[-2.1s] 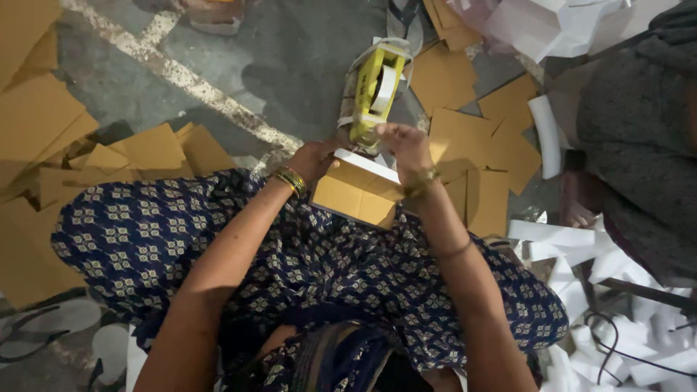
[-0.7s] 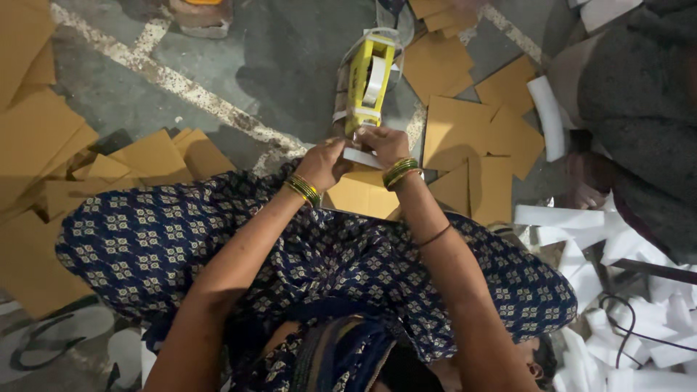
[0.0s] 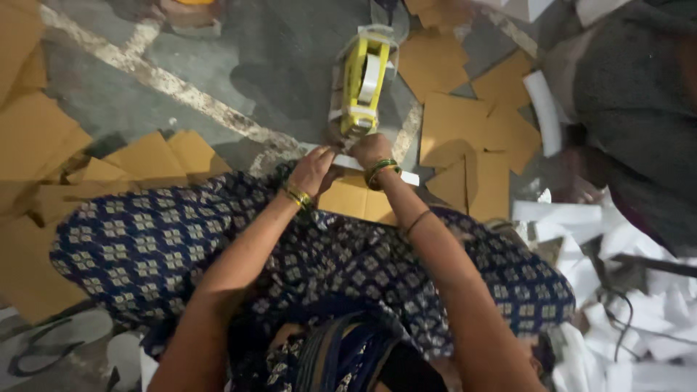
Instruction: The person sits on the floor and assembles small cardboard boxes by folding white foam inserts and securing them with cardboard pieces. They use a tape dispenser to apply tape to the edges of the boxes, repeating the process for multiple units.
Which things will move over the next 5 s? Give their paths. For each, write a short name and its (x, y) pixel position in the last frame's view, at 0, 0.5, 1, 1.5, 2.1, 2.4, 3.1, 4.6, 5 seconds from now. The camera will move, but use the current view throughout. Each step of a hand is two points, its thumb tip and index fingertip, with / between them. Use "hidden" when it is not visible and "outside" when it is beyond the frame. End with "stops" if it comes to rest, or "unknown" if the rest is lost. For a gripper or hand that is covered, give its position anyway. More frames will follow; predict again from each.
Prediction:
folded cardboard box with white foam lining: (359, 192) (367, 193) (400, 133) (329, 173) (324, 170) (320, 169) (326, 175) (361, 180) (368, 179)
left hand: (339, 167)/(338, 148) (341, 186)/(329, 170) (369, 152)/(365, 104) (353, 162)/(362, 151) (353, 164)/(355, 143) (359, 169)/(350, 147) (360, 178)/(363, 149) (336, 161)/(336, 144) (337, 160)/(338, 141)
right hand: (349, 145)/(355, 142) (354, 165)/(352, 153) (416, 131)/(438, 131) (374, 109)/(373, 110) (364, 179)/(365, 178) (375, 174)/(377, 172) (369, 178)/(368, 165) (371, 150)/(370, 151) (345, 180)/(345, 177)

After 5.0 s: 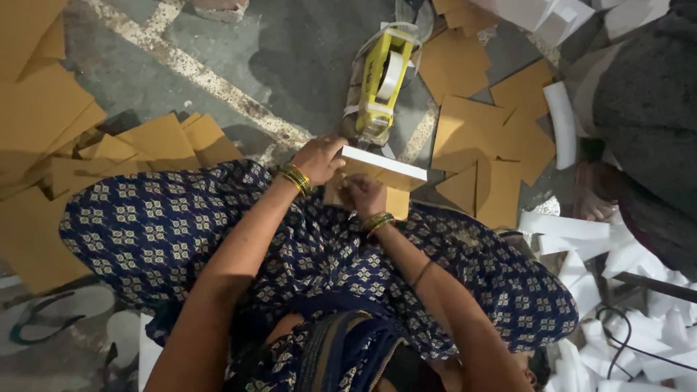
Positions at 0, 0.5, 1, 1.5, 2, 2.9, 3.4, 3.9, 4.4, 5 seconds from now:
white foam insert: (544, 15) (544, 15) (544, 15) (544, 15) (544, 15) (544, 15) (544, 15) (544, 15) (544, 15) outside
left hand: (342, 161)/(344, 142) (355, 164)/(352, 148) (354, 167)/(351, 144) (343, 163)/(340, 146) (349, 174)/(346, 145) (365, 184)/(384, 136) (406, 391)/(464, 370) (433, 334)/(496, 331) (367, 184)/(381, 181) (389, 183)/(395, 162)
right hand: (348, 181)/(349, 178) (385, 153)/(387, 150) (368, 134)/(370, 140) (346, 151)/(352, 130) (361, 137)/(358, 130) (477, 59)/(473, 28) (462, 104)/(467, 86) (425, 106)/(435, 86) (539, 19)/outside (501, 123)/(521, 117)

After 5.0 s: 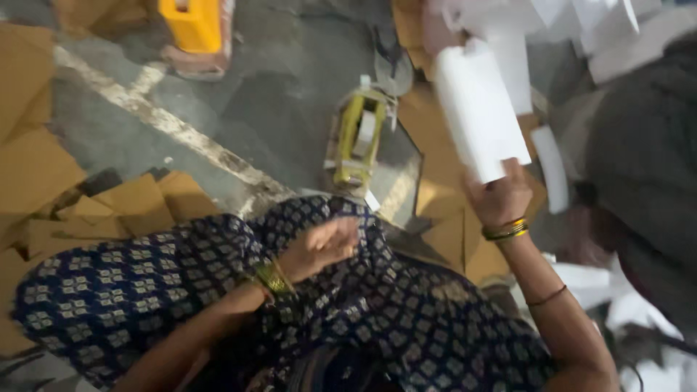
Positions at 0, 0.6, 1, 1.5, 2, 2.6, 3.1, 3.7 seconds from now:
white foam insert: (481, 111) (296, 201) (297, 204) (295, 223) (293, 268) (289, 260) (289, 267) (270, 237)
creased brown cardboard sheet: (427, 120) (427, 120) (431, 103) (469, 146) (306, 249) (313, 235) (321, 239) (314, 231)
left hand: (352, 250)/(360, 224) (272, 203)/(266, 181) (275, 208)/(265, 184) (280, 205)/(281, 179) (299, 209)/(298, 194) (300, 199)/(301, 188) (313, 210)/(318, 194) (307, 187)/(307, 181)
right hand: (469, 176)/(487, 171) (416, 157)/(443, 140) (406, 129)/(413, 115) (518, 149)/(511, 148) (287, 306)/(287, 257) (322, 255)/(304, 228) (342, 241)/(327, 215) (331, 247)/(313, 226)

